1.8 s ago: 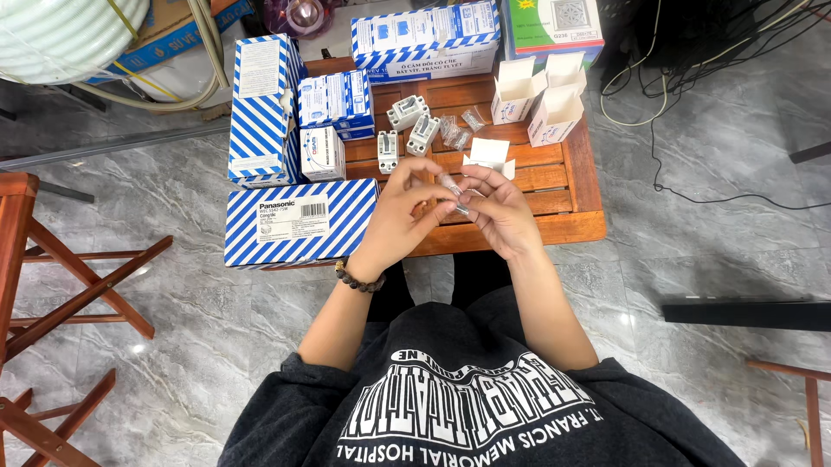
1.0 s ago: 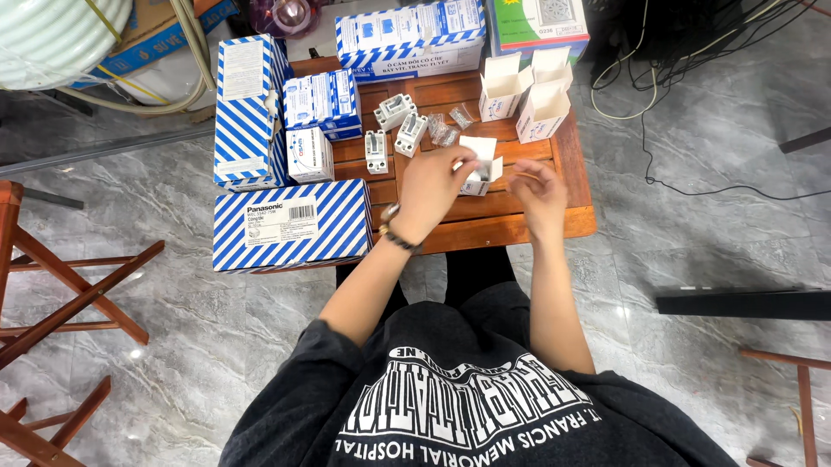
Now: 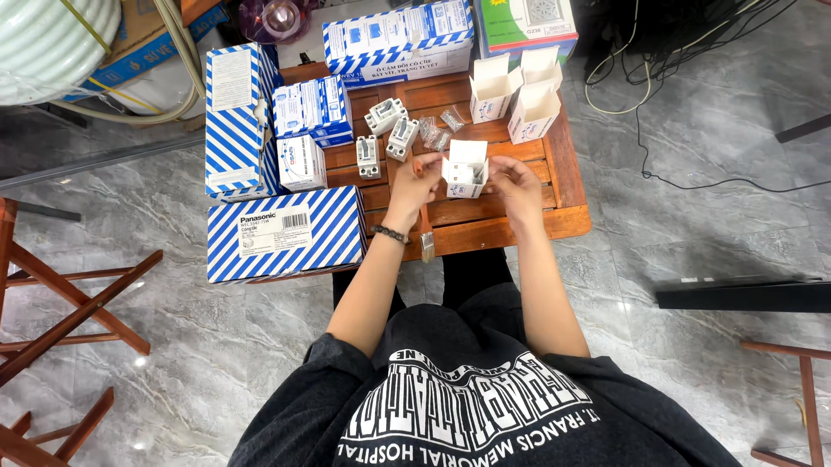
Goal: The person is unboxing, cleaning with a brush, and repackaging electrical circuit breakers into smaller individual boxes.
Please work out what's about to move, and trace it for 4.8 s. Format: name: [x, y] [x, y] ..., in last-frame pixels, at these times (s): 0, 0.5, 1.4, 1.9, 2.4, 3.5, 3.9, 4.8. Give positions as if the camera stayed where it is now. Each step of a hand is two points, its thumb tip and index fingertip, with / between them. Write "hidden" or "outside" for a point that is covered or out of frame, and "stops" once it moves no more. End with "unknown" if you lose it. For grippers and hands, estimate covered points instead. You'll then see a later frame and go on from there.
small white cardboard box: [465, 176] [466, 183] [466, 181] [469, 186] [353, 158] [327, 174] stops
orange-handled paintbrush: [425, 223] [413, 224] [392, 225] [388, 214] [271, 224] [252, 256] [289, 283] [362, 279]
white circuit breaker: [403, 136] [403, 136] [403, 136] [403, 136] [403, 136] [403, 136] [403, 136] [401, 171]
left hand: [439, 168]/[441, 158] [445, 178]/[461, 168] [455, 209]/[459, 185] [462, 197]/[467, 173] [289, 193]/[279, 181] [263, 227]/[266, 223] [255, 225]/[295, 220] [375, 191]/[376, 188]
right hand: [490, 172]/[492, 157] [480, 173]/[480, 164] [476, 190]/[473, 181] [469, 197]/[493, 162] [360, 157]/[376, 135] [360, 162]/[354, 149] [445, 158]/[457, 141] [389, 202]/[404, 146]

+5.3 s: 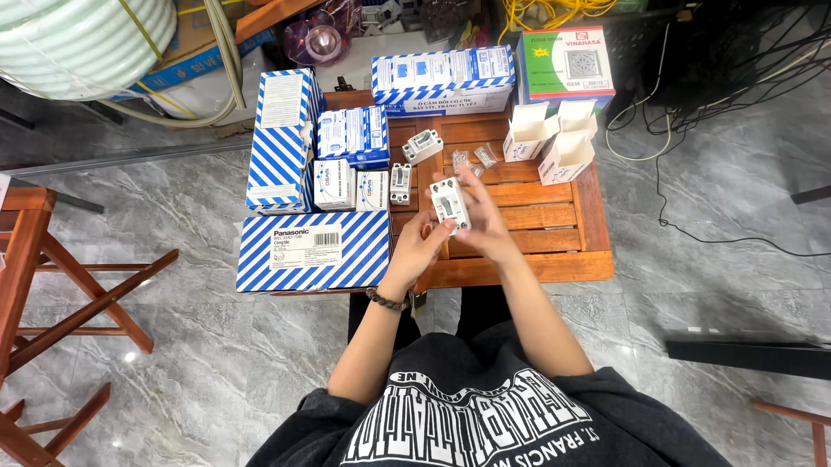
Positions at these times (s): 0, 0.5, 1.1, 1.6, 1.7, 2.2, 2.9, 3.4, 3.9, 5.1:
orange-handled paintbrush: [418, 283] [417, 261] [415, 223] [462, 228] [464, 224] [442, 237] [410, 201] [419, 197] [453, 251] [415, 234]
white circuit breaker: [449, 205] [474, 192] [481, 181] [481, 173] [482, 174] [479, 175] [471, 187] [469, 193] [477, 182] [476, 182]
left hand: [452, 220]/[450, 222] [409, 207]/[433, 214] [424, 228]/[424, 230] [479, 238]/[474, 230] [478, 238]/[473, 227] [446, 225]/[456, 234] [407, 175]/[424, 196] [404, 195]/[427, 211] [463, 254]/[455, 270] [417, 237]/[430, 214]
right hand: [447, 237]/[453, 166] [496, 175]/[461, 176] [503, 163]/[474, 155] [504, 161]/[482, 153] [503, 167]/[487, 155] [500, 160]/[479, 146] [493, 177]/[475, 154] [489, 181]/[472, 164] [498, 171]/[479, 161] [506, 166]/[468, 171]

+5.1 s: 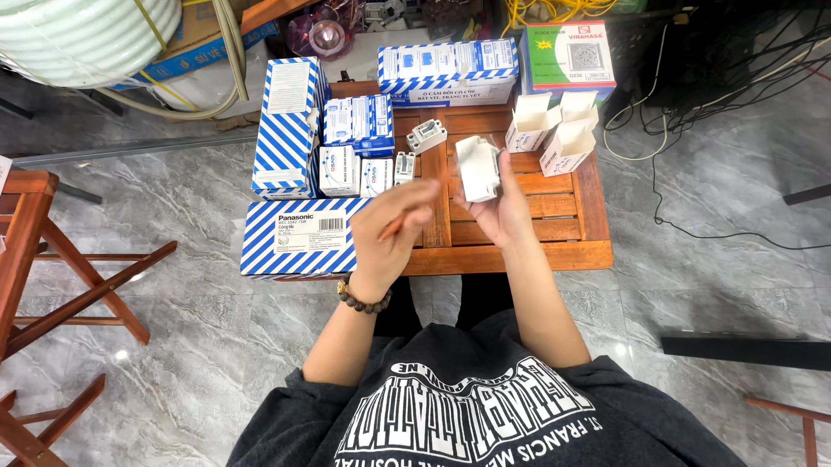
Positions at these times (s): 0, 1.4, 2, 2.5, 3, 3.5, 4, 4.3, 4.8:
orange-handled paintbrush: [422, 208] [416, 233] [409, 223] [442, 209] [447, 233] [442, 250] [453, 251] [440, 249] [422, 225]
white circuit breaker: [478, 170] [470, 195] [479, 196] [484, 189] [489, 186] [501, 183] [487, 182] [489, 182] [487, 193]
left hand: [424, 209]/[436, 189] [422, 217]/[427, 236] [403, 211]/[412, 235] [454, 223]/[438, 226] [452, 240]/[452, 238] [433, 252]/[443, 260] [468, 261]/[461, 265] [440, 253]/[446, 263] [435, 221]/[436, 234]
right hand: [508, 152]/[471, 157] [459, 216]/[469, 176] [504, 191]/[480, 178] [511, 174]/[465, 187] [510, 168]/[468, 184] [540, 175]/[478, 183] [506, 164]/[464, 181] [500, 170]/[464, 185] [515, 176]/[464, 198]

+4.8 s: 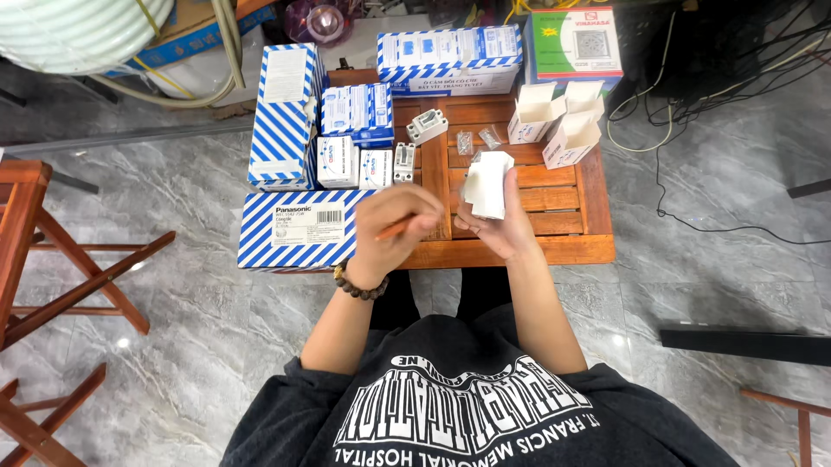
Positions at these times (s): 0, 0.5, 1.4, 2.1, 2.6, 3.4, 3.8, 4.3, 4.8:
orange-handled paintbrush: [422, 217] [434, 213] [418, 232] [448, 240] [447, 243] [450, 252] [436, 235] [436, 235] [429, 245]
white circuit breaker: [490, 184] [498, 201] [468, 180] [488, 199] [485, 198] [490, 201] [475, 187] [475, 188] [456, 187]
left hand: [436, 213]/[437, 226] [472, 216]/[464, 161] [441, 190]/[445, 182] [475, 222]/[467, 191] [478, 224]/[466, 191] [482, 231]/[464, 198] [463, 213]/[452, 187] [463, 214]/[455, 189] [439, 206]/[438, 187]
right hand: [518, 167]/[466, 189] [518, 184]/[486, 230] [575, 168]/[509, 206] [474, 203]/[474, 177] [465, 225]/[477, 175] [491, 194]/[485, 176] [469, 216]/[476, 178] [467, 212]/[474, 178] [580, 130]/[611, 109]

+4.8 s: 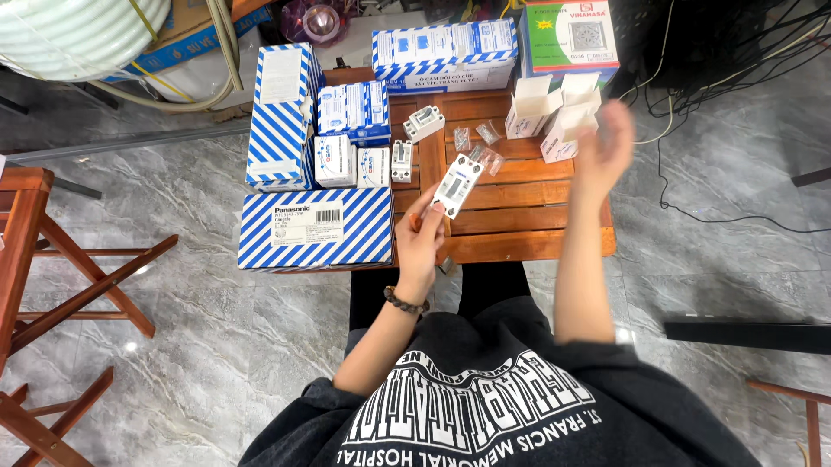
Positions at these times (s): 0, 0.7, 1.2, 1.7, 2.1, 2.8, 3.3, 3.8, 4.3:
orange-handled paintbrush: [431, 244] [410, 214] [393, 211] [378, 209] [386, 211] [376, 233] [389, 224] [370, 271] [423, 234]
small white cardboard box: [566, 135] [484, 160] [455, 194] [460, 193] [461, 193] [448, 191] stops
small clear bag of screws: [487, 158] [487, 158] [487, 158] [487, 158] [487, 158] [487, 158] [479, 156] [472, 192] [461, 185]
left hand: [440, 205]/[439, 185] [438, 181]/[440, 172] [430, 176]/[424, 171] [445, 179]/[432, 169] [448, 188]/[433, 173] [433, 199]/[430, 189] [410, 208]/[403, 197] [465, 219]/[460, 186] [453, 198]/[456, 203]
right hand: [582, 125]/[613, 102] [489, 172]/[494, 170] [472, 186]/[469, 184] [461, 194]/[459, 166] [461, 196]/[460, 192] [455, 190]/[453, 175] [477, 167]/[484, 154] [483, 185]/[475, 194] [508, 190]/[466, 187]

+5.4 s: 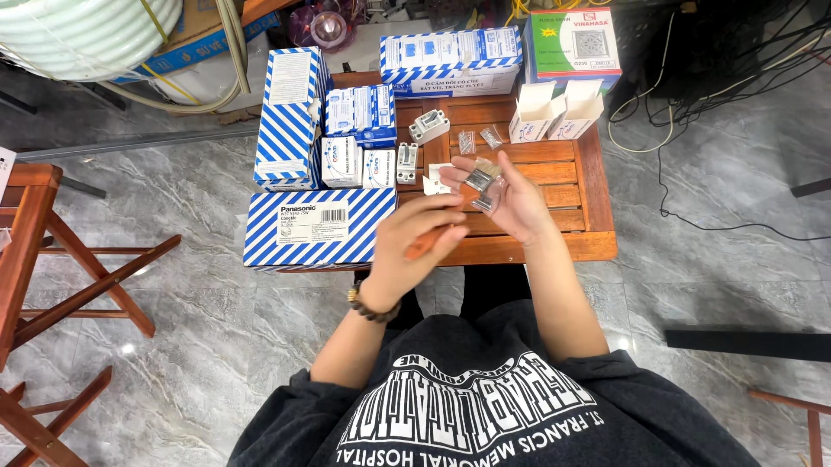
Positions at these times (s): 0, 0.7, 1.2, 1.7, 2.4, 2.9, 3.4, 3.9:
orange-handled paintbrush: [448, 214] [448, 248] [455, 242] [445, 233] [443, 242] [389, 218] [400, 225] [452, 211]
small clear bag of screws: [484, 193] [487, 187] [495, 181] [489, 190] [484, 184] [468, 183] [484, 189] [484, 196]
left hand: [466, 229]/[464, 217] [471, 237]/[464, 243] [461, 242]/[470, 238] [454, 224]/[448, 245] [469, 195]/[466, 191] [461, 193]/[460, 190] [423, 229]/[443, 222] [465, 238]/[457, 234]
right hand: [502, 152]/[454, 158] [515, 146]/[463, 149] [525, 145]/[475, 138] [516, 150]/[465, 147] [514, 153]/[469, 141] [504, 164]/[463, 153] [509, 158]/[469, 149] [504, 165]/[464, 157]

